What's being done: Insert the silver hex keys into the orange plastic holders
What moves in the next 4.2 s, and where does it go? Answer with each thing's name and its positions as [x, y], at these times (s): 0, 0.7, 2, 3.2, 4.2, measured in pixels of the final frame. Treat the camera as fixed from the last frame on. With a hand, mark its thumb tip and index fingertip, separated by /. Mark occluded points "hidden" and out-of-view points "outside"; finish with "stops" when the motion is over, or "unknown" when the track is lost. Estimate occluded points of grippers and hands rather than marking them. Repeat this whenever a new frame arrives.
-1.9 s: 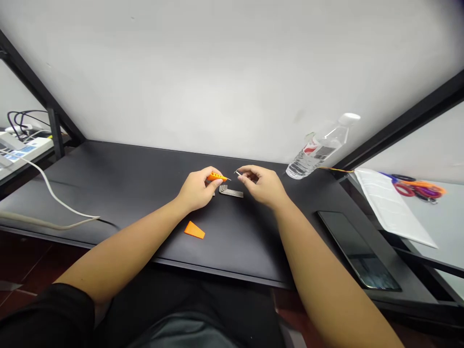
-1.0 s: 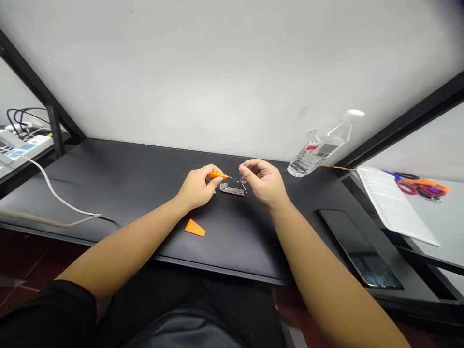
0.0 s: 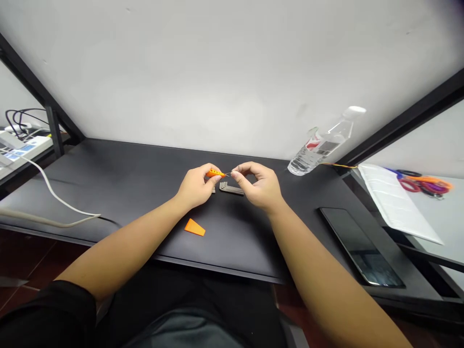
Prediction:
thin silver hex key: hidden hidden [238, 170] [233, 173] [229, 174]
right hand: [234, 172]/[234, 173] [237, 174]/[238, 174] [242, 166]/[240, 168] [237, 172]/[232, 172] [235, 172]/[232, 173]

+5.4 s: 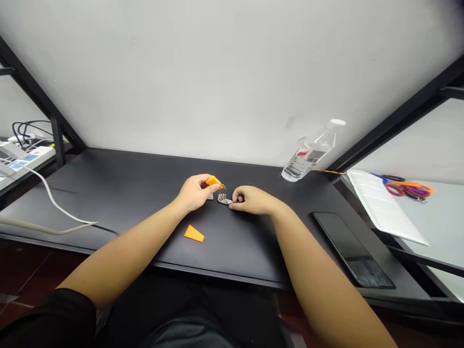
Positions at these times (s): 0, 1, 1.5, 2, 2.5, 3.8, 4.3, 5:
small silver hex key: [230, 200] [234, 177] [228, 181] hidden hidden hidden hidden hidden
medium silver hex key: hidden hidden hidden hidden [232, 197] [234, 179] [228, 179] [224, 184]
right hand: [230, 205]/[236, 203] [232, 180]/[233, 177] [230, 180]/[231, 178] [227, 189]/[223, 193] [228, 203]/[229, 197] [237, 179]/[239, 176] [228, 185]/[231, 181] [230, 209]/[235, 206]

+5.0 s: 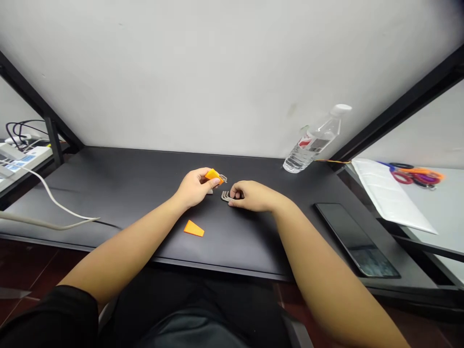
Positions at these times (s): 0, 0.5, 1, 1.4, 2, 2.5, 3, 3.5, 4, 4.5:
orange plastic hex key holder: [214, 176] [215, 177] [218, 181] [217, 179] [215, 178] [215, 182] stops
medium silver hex key: [232, 198] [234, 188] [235, 171] [226, 175] [222, 177] [223, 180] [224, 180] hidden hidden hidden
long silver hex key: hidden [237, 203] [237, 203] [237, 203] [237, 203] [237, 203] [230, 209] [238, 172] [236, 171] [232, 175]
left hand: [222, 179]/[220, 178] [223, 181]/[221, 181] [227, 185]/[225, 185] [225, 184]/[222, 185] [221, 183]/[221, 182] [220, 186]/[219, 188] [220, 187]/[218, 188] [223, 188]/[223, 189] stops
right hand: [230, 203]/[235, 200] [238, 191]/[238, 192] [236, 171]/[233, 167] [230, 174]/[225, 170] [227, 186]/[227, 188] [226, 190]/[233, 195] [232, 218]/[237, 213] [243, 169]/[241, 167] [237, 171]/[234, 167] [234, 173]/[229, 172]

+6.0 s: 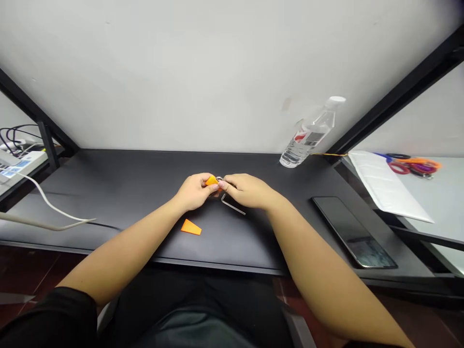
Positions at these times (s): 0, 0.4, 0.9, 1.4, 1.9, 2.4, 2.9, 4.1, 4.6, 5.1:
orange plastic hex key holder: [212, 182] [212, 180] [211, 178] [217, 185] [217, 185] [212, 178] [217, 181] [230, 207] stops
largest silver hex key: [233, 207] [225, 209] [235, 172] [227, 168] [220, 172] [214, 170] [213, 170] hidden hidden hidden
left hand: [220, 186]/[219, 188] [216, 184]/[217, 185] [216, 180]/[217, 182] [225, 188]/[225, 190] [224, 188]/[223, 191] [221, 179]/[220, 181] [225, 182]/[225, 182] [231, 208]/[228, 202] [231, 207]/[229, 203] [230, 205]/[226, 199]
right hand: [220, 183]/[226, 192] [229, 213]/[228, 212] [235, 176]/[234, 176] [235, 163]/[234, 161] [224, 171]/[219, 170] [219, 175]/[221, 186] [220, 176]/[231, 187] [231, 202]/[246, 204] [233, 203]/[250, 200] [231, 197]/[249, 200]

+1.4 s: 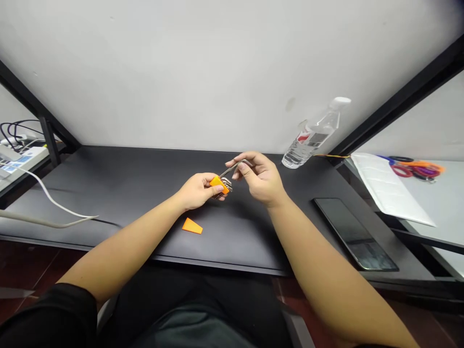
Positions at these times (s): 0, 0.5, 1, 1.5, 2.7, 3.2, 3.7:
orange plastic hex key holder: [219, 185] [219, 185] [213, 177] [218, 180] [231, 207] stops
largest silver hex key: [233, 167] [226, 171] [218, 170] [218, 169] hidden hidden hidden
left hand: [226, 187]/[226, 189] [225, 188]/[225, 191] [223, 178]/[221, 180] [227, 181]/[226, 181] [232, 207]/[229, 201] [232, 206]/[230, 202] [231, 205]/[227, 199]
right hand: [238, 162]/[236, 160] [226, 171]/[221, 169] [220, 174]/[223, 185] [222, 175]/[232, 186] [232, 202]/[247, 203] [234, 203]/[251, 200] [232, 197]/[250, 200]

